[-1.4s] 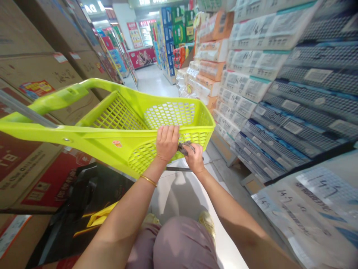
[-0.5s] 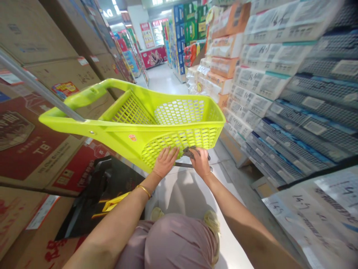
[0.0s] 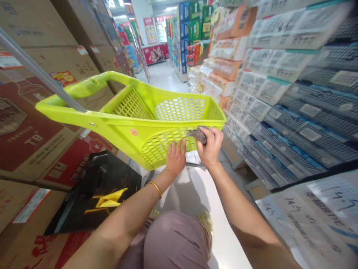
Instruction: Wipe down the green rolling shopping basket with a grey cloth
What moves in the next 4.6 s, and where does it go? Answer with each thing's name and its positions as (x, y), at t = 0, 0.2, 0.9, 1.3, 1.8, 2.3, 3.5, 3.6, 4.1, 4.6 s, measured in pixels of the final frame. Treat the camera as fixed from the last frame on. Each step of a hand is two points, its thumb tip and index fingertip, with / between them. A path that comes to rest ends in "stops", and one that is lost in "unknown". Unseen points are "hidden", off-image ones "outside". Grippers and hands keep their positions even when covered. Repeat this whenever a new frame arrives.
green rolling shopping basket: (157, 120) (157, 120) (151, 122) stops
grey cloth: (197, 135) (194, 139) (188, 138) (184, 147) (187, 132) (187, 149) (187, 139) (186, 135) (188, 151) (186, 135)
left hand: (183, 153)/(185, 141) (184, 152)/(184, 140) (181, 150)/(180, 143) (179, 149)/(178, 145) (180, 148)/(182, 143) (181, 148)/(181, 144) stops
right hand: (198, 138)/(199, 129) (196, 140)/(196, 132) (190, 142)/(188, 133) (185, 151)/(182, 147) (189, 137)/(187, 128) (187, 152)/(185, 148) (191, 140)/(187, 135) (190, 138)/(187, 132) (189, 155)/(185, 152) (191, 136)/(185, 132)

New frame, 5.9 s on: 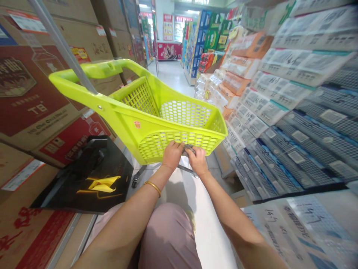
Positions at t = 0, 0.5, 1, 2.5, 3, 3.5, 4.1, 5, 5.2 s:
grey cloth: (189, 149) (182, 145) (178, 144) (180, 133) (175, 149) (174, 142) (179, 134) (174, 140) (172, 131)
left hand: (182, 148)/(183, 145) (171, 146)/(172, 145) (170, 146)/(171, 145) (169, 144)/(168, 146) (165, 147)/(167, 145) (158, 148)/(164, 140) (161, 148)/(169, 140) stops
right hand: (190, 153)/(185, 150) (186, 147)/(180, 141) (178, 148)/(174, 142) (182, 137)/(179, 129) (178, 153)/(173, 148) (176, 145)/(171, 141) (179, 138)/(176, 133) (176, 141)/(171, 136) (174, 133)/(171, 127)

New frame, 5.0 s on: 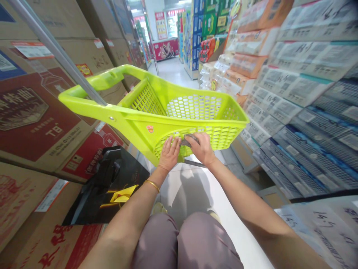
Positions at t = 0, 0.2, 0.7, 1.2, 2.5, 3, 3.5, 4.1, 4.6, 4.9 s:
grey cloth: (187, 140) (184, 131) (184, 147) (182, 135) (179, 138) (183, 155) (176, 141) (172, 142) (178, 154) (175, 134)
left hand: (175, 150)/(180, 140) (175, 150)/(180, 140) (175, 150)/(180, 140) (173, 151)/(179, 142) (173, 151)/(177, 143) (173, 151)/(177, 141) (167, 152)/(170, 144) (168, 150)/(168, 145) stops
right hand: (190, 141)/(184, 137) (187, 133)/(182, 128) (186, 152)/(182, 150) (185, 137)/(179, 132) (183, 141)/(176, 137) (185, 157)/(180, 155) (181, 143)/(174, 139) (176, 145)/(170, 141) (179, 156)/(175, 154) (178, 136)/(172, 131)

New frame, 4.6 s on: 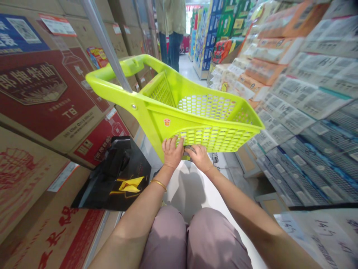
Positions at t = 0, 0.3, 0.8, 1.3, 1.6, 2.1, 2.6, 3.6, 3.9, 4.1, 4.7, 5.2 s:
grey cloth: (188, 151) (191, 130) (188, 143) (189, 141) (188, 129) (187, 149) (188, 127) (180, 128) (180, 141) (181, 150) (182, 126) (181, 151)
left hand: (181, 145)/(182, 138) (181, 145)/(182, 139) (180, 146)/(181, 139) (181, 145)/(181, 139) (180, 145)/(181, 139) (180, 145)/(181, 138) (180, 145)/(180, 140) (172, 148)/(173, 142) (173, 147)/(174, 142) (174, 146)/(175, 139) stops
right hand: (190, 152)/(185, 150) (195, 133)/(189, 127) (189, 148)/(185, 145) (191, 143)/(186, 139) (193, 132)/(186, 127) (188, 153)/(183, 151) (192, 131)/(185, 125) (184, 132)/(178, 127) (183, 146)/(177, 142) (183, 152)/(178, 151) (185, 131)/(179, 125) (183, 154)/(178, 152)

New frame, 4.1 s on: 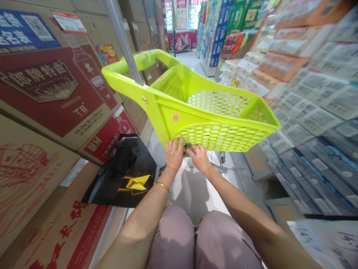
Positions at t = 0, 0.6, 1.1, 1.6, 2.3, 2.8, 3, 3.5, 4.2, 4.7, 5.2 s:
grey cloth: (188, 149) (191, 125) (188, 150) (190, 124) (189, 146) (187, 129) (187, 138) (188, 140) (188, 140) (192, 114) (192, 130)
left hand: (181, 145)/(182, 138) (182, 144)/(183, 138) (181, 145)/(183, 138) (183, 143)/(183, 139) (182, 145)/(183, 139) (183, 145)/(184, 140) (183, 145)/(182, 144) (182, 145)/(183, 140) (181, 146)/(182, 144) (185, 133)/(186, 124) (185, 130)/(187, 122)
right hand: (190, 152)/(186, 150) (194, 130)/(188, 123) (190, 154)/(185, 151) (193, 129)/(187, 123) (190, 150)/(186, 147) (192, 132)/(186, 127) (190, 142)/(185, 139) (191, 142)/(185, 139) (190, 144)/(185, 141) (193, 121)/(186, 113) (193, 134)/(187, 128)

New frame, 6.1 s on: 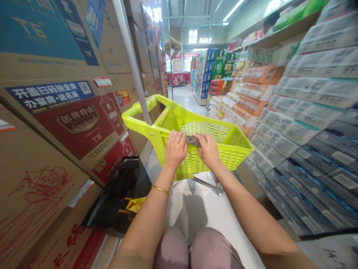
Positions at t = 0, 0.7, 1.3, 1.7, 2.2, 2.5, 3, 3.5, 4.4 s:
green rolling shopping basket: (187, 139) (189, 143) (194, 145) (202, 149) (209, 150) (204, 146) (193, 142) stops
grey cloth: (193, 140) (193, 142) (205, 150) (207, 152) (214, 156) (230, 166) (201, 154) (218, 161) (222, 161)
left hand: (185, 142)/(187, 132) (187, 144)/(189, 143) (196, 147)/(192, 145) (199, 148)/(196, 147) (206, 154)/(208, 152) (206, 153)/(207, 152) (199, 151)/(200, 150) (202, 151)/(201, 151) (202, 151)/(202, 151)
right hand: (202, 146)/(194, 136) (198, 146)/(190, 136) (214, 157)/(204, 145) (215, 159)/(208, 147) (214, 163)/(212, 150) (230, 173)/(227, 161) (199, 155)/(198, 144) (217, 163)/(215, 152) (220, 164)/(220, 153)

